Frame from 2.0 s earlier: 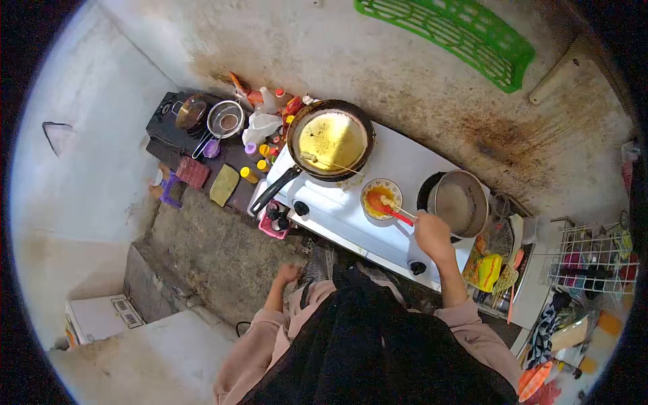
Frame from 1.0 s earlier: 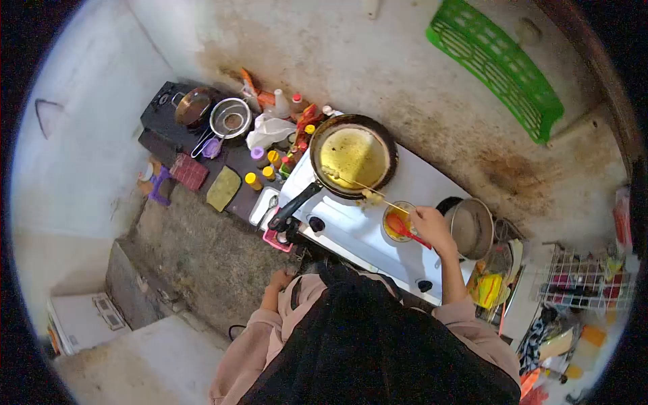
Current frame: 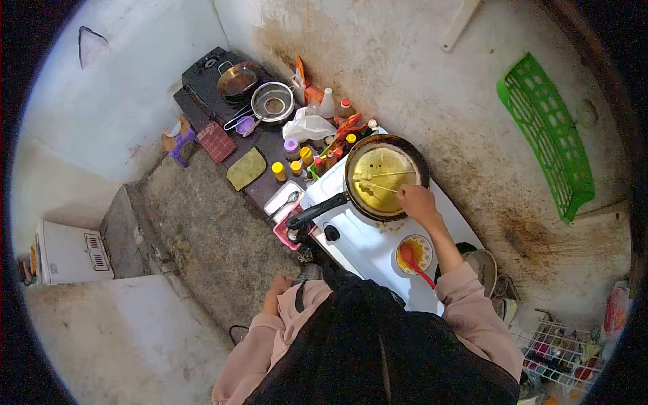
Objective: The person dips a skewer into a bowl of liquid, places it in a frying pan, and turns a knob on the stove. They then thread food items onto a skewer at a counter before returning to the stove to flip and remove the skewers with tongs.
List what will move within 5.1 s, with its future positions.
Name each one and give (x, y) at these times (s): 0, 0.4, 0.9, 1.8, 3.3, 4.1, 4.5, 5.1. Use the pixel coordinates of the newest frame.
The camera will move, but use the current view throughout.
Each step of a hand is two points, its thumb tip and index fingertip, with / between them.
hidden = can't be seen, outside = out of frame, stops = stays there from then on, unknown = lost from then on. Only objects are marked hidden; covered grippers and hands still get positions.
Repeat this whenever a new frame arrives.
left hand: (291, 280)/(287, 283) (291, 279)/(288, 282) (291, 279)/(286, 282) (282, 269)/(277, 267) (334, 329)/(335, 326) outside outside outside
right hand: (400, 194)/(405, 195) (409, 183)/(412, 183) (402, 186)/(403, 185) (361, 263)/(363, 263) outside outside outside outside/(539, 402)

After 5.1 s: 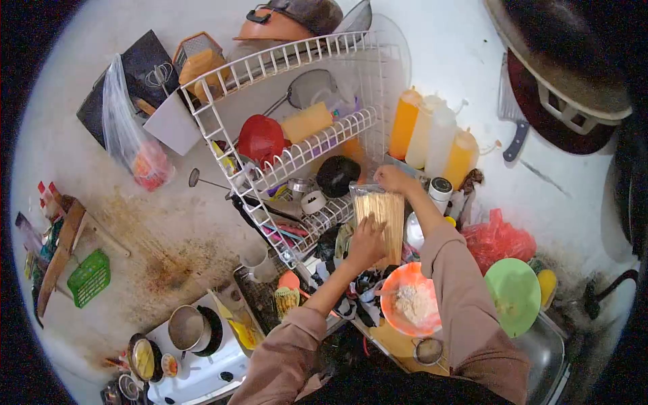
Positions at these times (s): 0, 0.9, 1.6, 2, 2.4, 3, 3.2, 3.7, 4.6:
bamboo skewer for pale food pieces: hidden hidden (401, 166) (439, 282) (436, 311) (468, 304) (475, 300) (489, 293) (495, 294)
left hand: (383, 250)/(385, 220) (375, 248)/(381, 225) (355, 223)/(357, 208) (397, 298)/(401, 307) (403, 319)/(410, 325) (442, 317)/(445, 313) (446, 313)/(449, 309) (462, 305)/(466, 302) (468, 304)/(474, 300)
right hand: (379, 177)/(376, 177) (376, 179)/(380, 180) (419, 142)/(423, 142) (461, 271)/(467, 267) (488, 329)/(492, 328) (508, 306)/(508, 298) (499, 302)/(499, 295) (522, 281)/(517, 276) (524, 282)/(516, 280)

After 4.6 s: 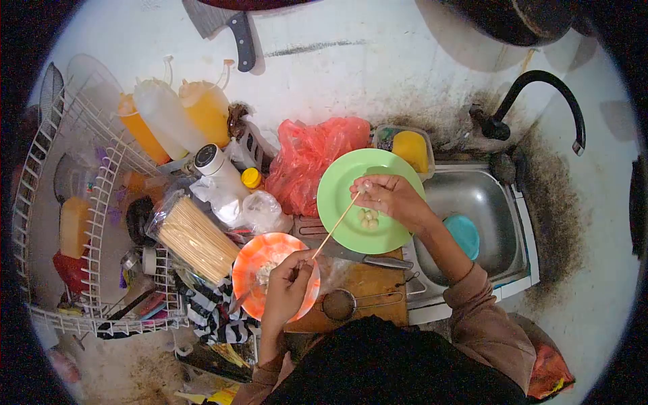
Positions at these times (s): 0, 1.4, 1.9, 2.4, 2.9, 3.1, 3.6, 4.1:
bamboo skewer for pale food pieces: (336, 225) (322, 229) (327, 229) (339, 224) (341, 223) (341, 223) (337, 226) (337, 229)
small pale food piece: (362, 189) (330, 217) (336, 216) (349, 211) stops
left hand: (311, 263)/(316, 251) (292, 269)/(296, 256) (298, 268)/(303, 255) (310, 265)/(314, 255) (314, 262)/(317, 256) (314, 262)/(318, 255) (310, 265)/(314, 256) (309, 267)/(314, 258)
right hand: (365, 185)/(355, 186) (367, 216)/(367, 206) (379, 198)/(371, 187) (379, 184)/(374, 177) (379, 178)/(369, 175) (377, 182)/(367, 175) (371, 192)/(362, 184) (368, 194)/(365, 162)

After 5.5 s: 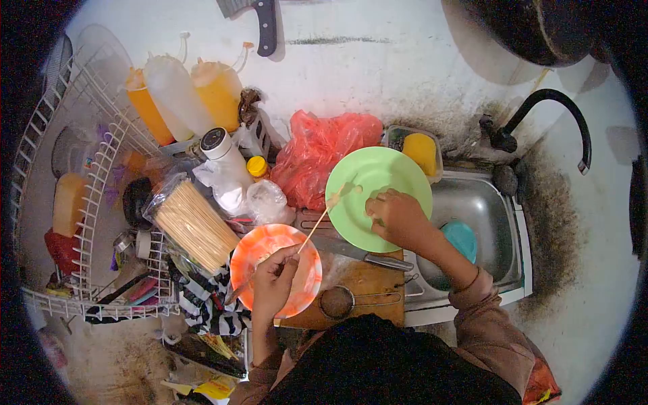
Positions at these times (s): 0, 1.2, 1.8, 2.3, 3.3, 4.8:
bamboo skewer for pale food pieces: (320, 221) (341, 224) (343, 229) (347, 219) (349, 218) (329, 215)
small pale food piece: (330, 204) (353, 209) (359, 210) (358, 210) (356, 209) (335, 203)
small pale food piece: (335, 197) (360, 203) (364, 205) hidden hidden (340, 192)
left hand: (294, 260)/(300, 248) (311, 260)/(320, 250) (315, 262)/(325, 251) (319, 257)/(329, 246) (321, 256)/(332, 245) (307, 253)/(318, 245)
right hand: (374, 222)/(375, 213) (377, 190)/(371, 180) (375, 197)/(369, 194) (360, 210)/(352, 197) (371, 191)/(359, 181) (392, 170)/(384, 159)

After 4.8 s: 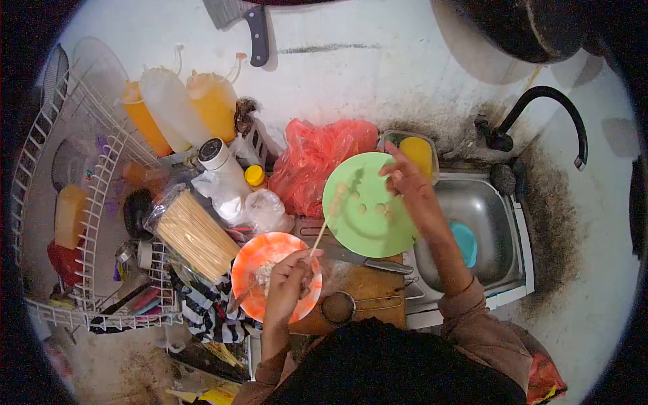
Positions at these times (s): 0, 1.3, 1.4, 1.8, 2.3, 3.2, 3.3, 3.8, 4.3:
bamboo skewer for pale food pieces: (326, 223) (337, 229) (336, 230) (341, 240) (339, 234) (344, 232) stops
small pale food piece: (332, 211) (342, 223) (341, 225) (348, 233) (344, 228) (349, 226) stops
small pale food piece: (336, 199) (347, 216) (346, 217) (353, 225) (350, 221) (354, 218) stops
left hand: (305, 261)/(317, 252) (308, 264)/(319, 259) (308, 266)/(320, 260) (312, 272)/(322, 263) (307, 270)/(319, 260) (315, 268)/(328, 258) stops
right hand: (386, 176)/(378, 165) (373, 198)/(365, 189) (373, 198)/(365, 191) (377, 209)/(369, 202) (377, 221)/(360, 191) (365, 210)/(357, 206) (365, 208)/(354, 204) (373, 198)/(364, 188) (371, 195)/(362, 197)

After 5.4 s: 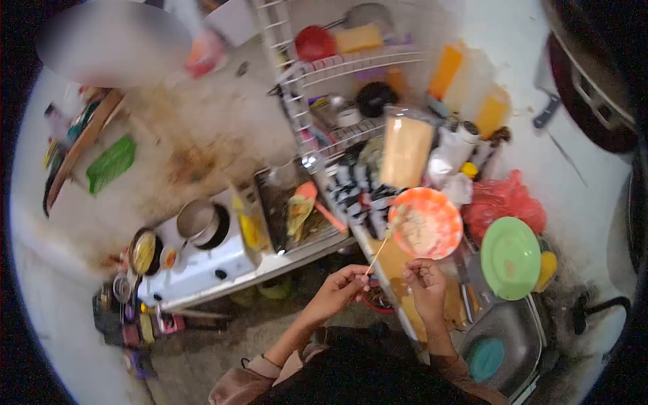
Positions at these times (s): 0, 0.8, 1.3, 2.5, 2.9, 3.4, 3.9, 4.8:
bamboo skewer for pale food pieces: (385, 241) (205, 302) (205, 253) (196, 238) (160, 275) (136, 305) (129, 300) (134, 271)
black and metal tongs: hidden hidden hidden (267, 213) (221, 213) (151, 273) (132, 268) (134, 240)
left hand: (365, 278)/(373, 272) (206, 316)/(214, 313) (206, 268)/(213, 267) (194, 258)/(201, 257) (158, 292)/(162, 295) (135, 320)/(139, 322) (129, 316)/(133, 317) (136, 282)/(137, 284)
right hand: (407, 272)/(411, 264) (243, 316)/(245, 309) (276, 234)/(283, 227) (267, 234)/(288, 233) (220, 231)/(228, 234) (154, 278)/(161, 288) (131, 263)/(144, 274) (134, 235)/(146, 235)

